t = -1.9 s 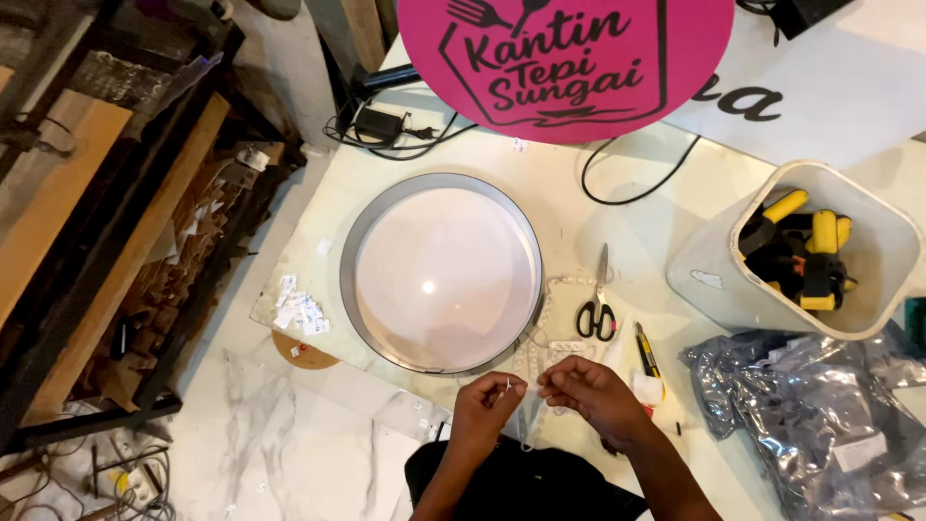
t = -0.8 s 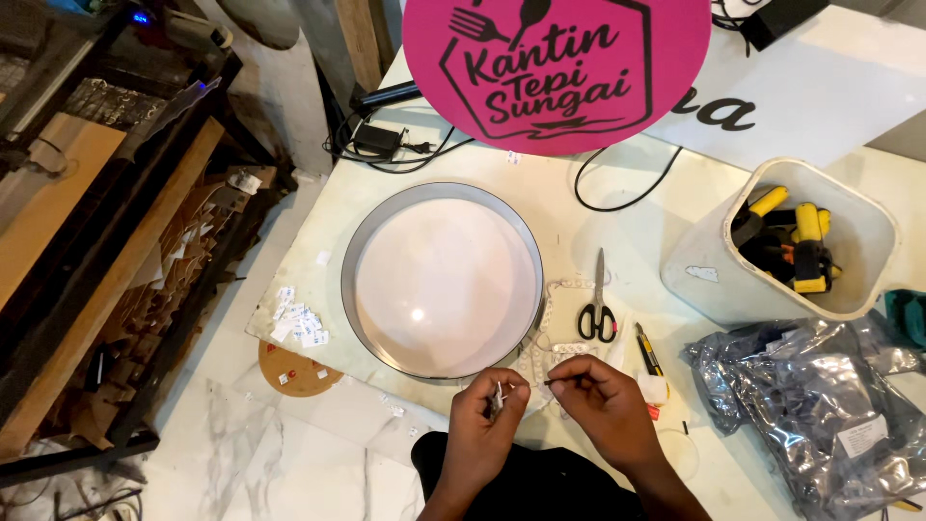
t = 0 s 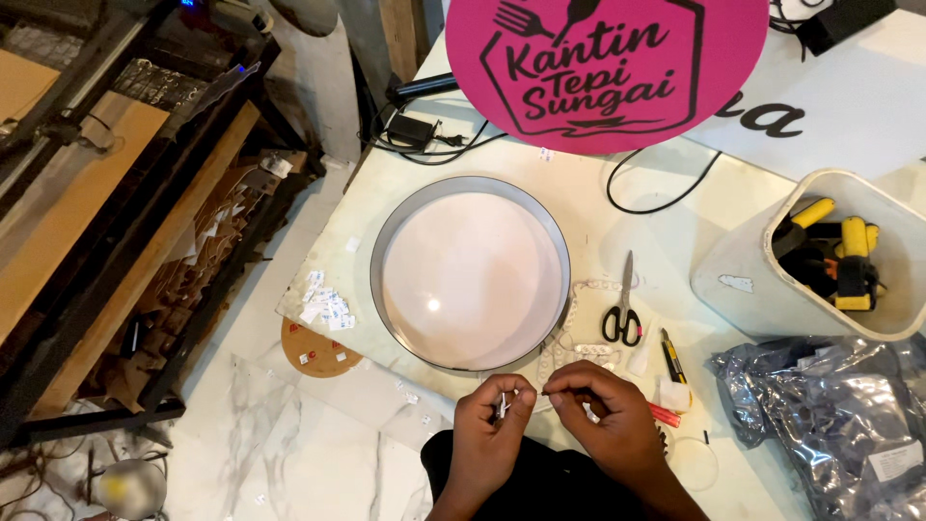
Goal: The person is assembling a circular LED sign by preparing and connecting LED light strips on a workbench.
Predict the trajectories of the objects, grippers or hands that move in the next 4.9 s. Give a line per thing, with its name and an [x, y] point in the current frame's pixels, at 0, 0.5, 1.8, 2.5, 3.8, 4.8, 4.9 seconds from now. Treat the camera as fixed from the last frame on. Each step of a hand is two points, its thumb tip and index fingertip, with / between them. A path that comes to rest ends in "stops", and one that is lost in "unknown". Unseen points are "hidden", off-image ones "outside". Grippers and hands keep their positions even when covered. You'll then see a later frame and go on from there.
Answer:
white LED strip with wires: [527, 405] [527, 407] [535, 416] [546, 413] [526, 379] [541, 403] [540, 403]
left hand: [531, 390]/[531, 400] [530, 395]/[532, 404] [536, 410]/[534, 416] [546, 408]/[541, 416] [521, 383]/[526, 386] [535, 394]/[532, 408] [536, 396]/[535, 408]
right hand: [554, 394]/[547, 392] [564, 392]/[554, 396] [562, 412]/[551, 403] [566, 413]/[561, 409] [564, 398]/[545, 354] [551, 385]/[543, 378] [553, 385]/[542, 380]

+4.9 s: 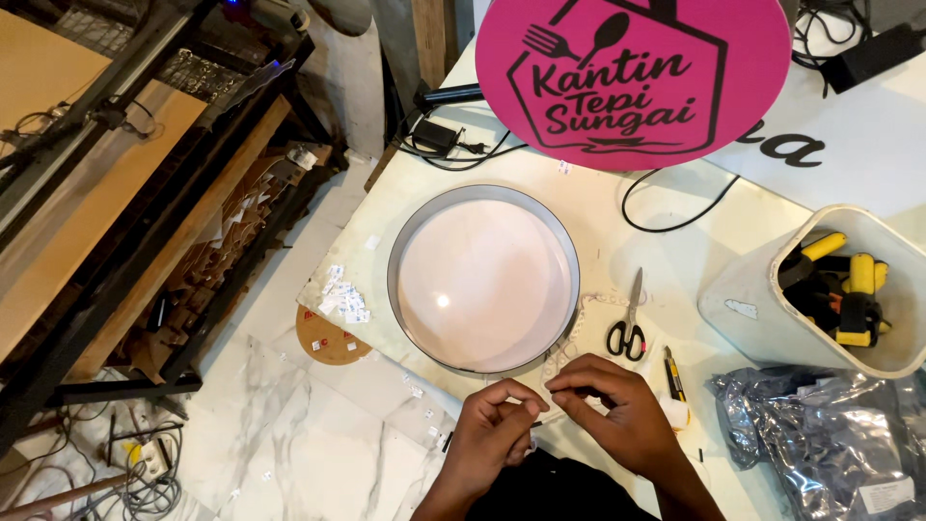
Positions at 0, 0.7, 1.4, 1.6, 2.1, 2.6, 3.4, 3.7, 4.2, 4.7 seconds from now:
right hand: [557, 396]/[547, 390] [550, 402]/[545, 399] [547, 406]/[542, 403] [549, 408]/[541, 408] [547, 407]/[539, 408] [561, 395]/[555, 401] [553, 391]/[540, 397] [567, 380]/[549, 376] [552, 403]/[548, 395] [549, 407]/[546, 397]

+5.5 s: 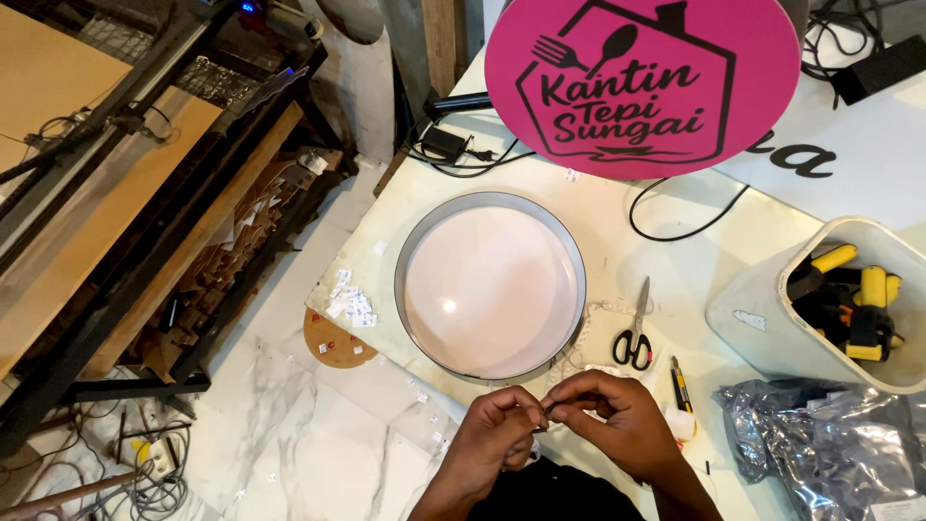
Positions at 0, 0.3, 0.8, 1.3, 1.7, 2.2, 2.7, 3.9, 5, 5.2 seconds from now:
white LED strip with wires: [546, 417] [544, 419] [533, 434] [531, 438] [534, 424] [545, 407] [561, 393] [569, 392] [611, 380] [620, 379]
left hand: [541, 410]/[536, 424] [540, 412]/[535, 427] [535, 415]/[534, 427] [533, 428]/[542, 432] [537, 405]/[542, 421] [541, 398]/[538, 416] [499, 384]/[503, 395] [520, 485]/[517, 491] [535, 392]/[530, 389] [513, 386]/[511, 389]
right hand: [556, 413]/[553, 402] [554, 416]/[550, 408] [549, 427]/[547, 423] [548, 426]/[546, 423] [572, 386]/[554, 372] [554, 402]/[554, 398] [577, 361]/[574, 356] [509, 428]/[508, 416] [638, 350]/[636, 345] [760, 325]/[759, 325]

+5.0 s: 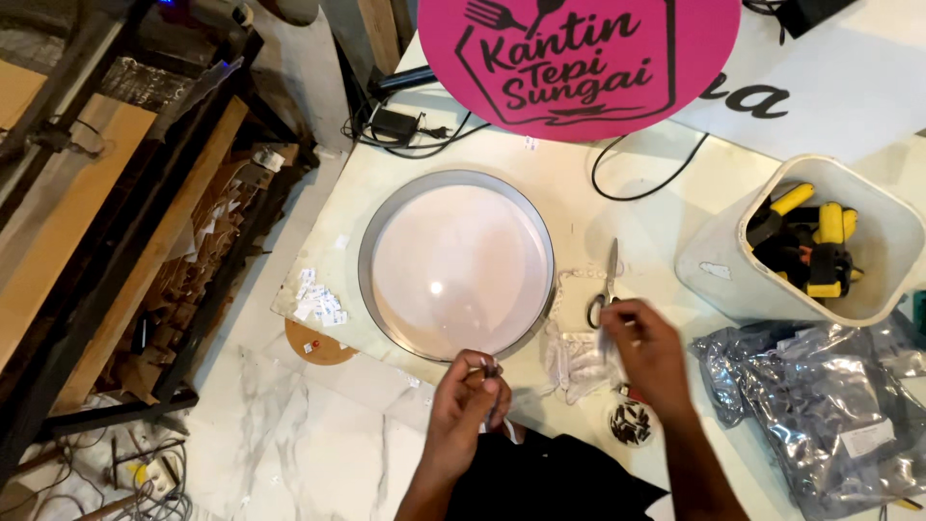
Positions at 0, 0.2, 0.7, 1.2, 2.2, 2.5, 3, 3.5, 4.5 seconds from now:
white LED strip with wires: [576, 355] [583, 353] [582, 356] [589, 347] [579, 340] [580, 344] [582, 347] [583, 348] [569, 376]
left hand: [497, 379]/[493, 376] [477, 374]/[476, 377] [478, 375]/[478, 379] [419, 368]/[418, 373] [491, 380]/[492, 382] [479, 374]/[482, 379] [435, 375]/[437, 388] [395, 382]/[392, 393] [503, 395]/[500, 390]
right hand: [603, 320]/[600, 314] [717, 281]/[716, 281] [871, 291]/[864, 278] unknown

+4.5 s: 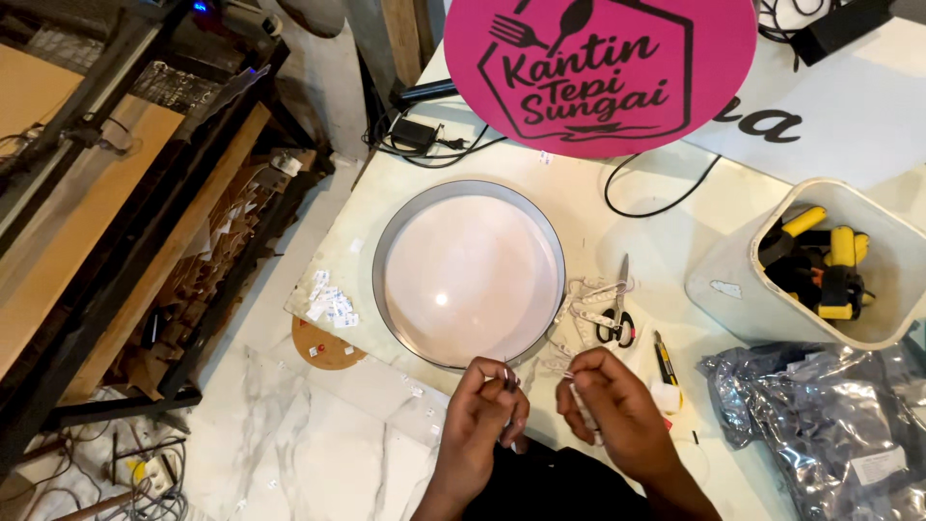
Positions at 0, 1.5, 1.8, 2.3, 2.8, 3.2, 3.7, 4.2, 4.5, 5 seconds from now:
white LED strip with wires: [576, 379] [555, 365] [536, 376] [528, 384] [530, 386] [531, 387] [527, 390] [526, 387] [529, 392] [525, 409]
left hand: [511, 394]/[508, 389] [513, 379]/[510, 387] [523, 390]/[508, 397] [525, 388]/[509, 393] [535, 390]/[516, 402] [535, 391]/[518, 402] [531, 393]/[521, 400] [531, 391]/[515, 401] [536, 401]/[537, 423] [538, 423]/[518, 432]
right hand: [581, 376]/[573, 379] [559, 376]/[565, 389] [551, 377]/[548, 387] [546, 376]/[543, 385] [546, 380]/[541, 385] [545, 386]/[538, 388] [541, 391]/[534, 392] [537, 396]/[536, 396] [546, 398]/[537, 401] [543, 412]/[536, 416]

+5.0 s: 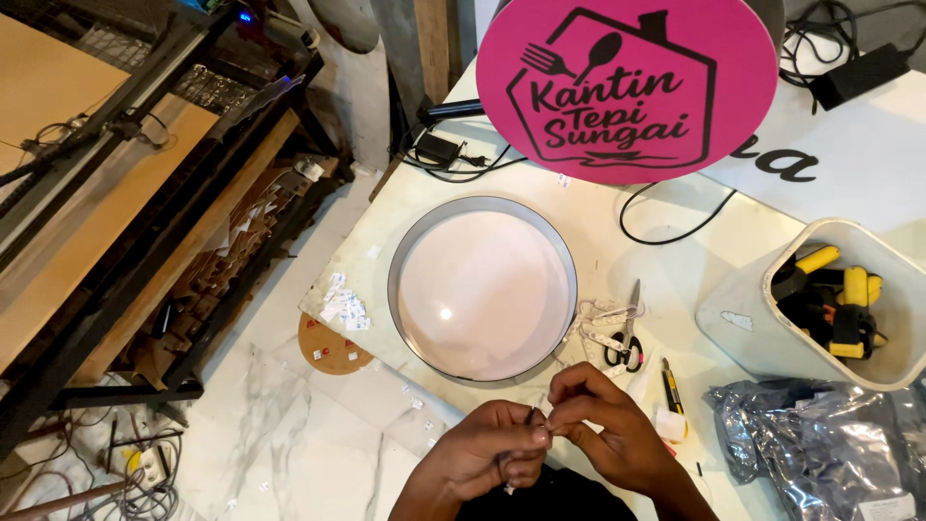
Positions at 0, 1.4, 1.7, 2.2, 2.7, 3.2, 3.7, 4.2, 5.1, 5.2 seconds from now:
white LED strip with wires: [538, 420] [512, 453] [514, 440] [534, 418] [532, 414] [543, 421] [537, 425] [548, 445] [537, 432] [537, 430]
left hand: [550, 435]/[530, 442] [530, 416]/[543, 419] [534, 415]/[533, 420] [524, 409]/[528, 410] [522, 402]/[530, 395] [539, 409]/[547, 401] [532, 422]/[551, 400] [551, 442]/[556, 426] [534, 442]/[528, 442] [531, 437]/[525, 442]
right hand: [557, 423]/[549, 427] [565, 414]/[537, 413] [558, 416]/[533, 416] [542, 406]/[540, 410] [537, 402]/[524, 400] [549, 410]/[549, 415] [549, 427]/[543, 423] [548, 441]/[561, 441] [536, 439]/[540, 442] [536, 435]/[539, 436]

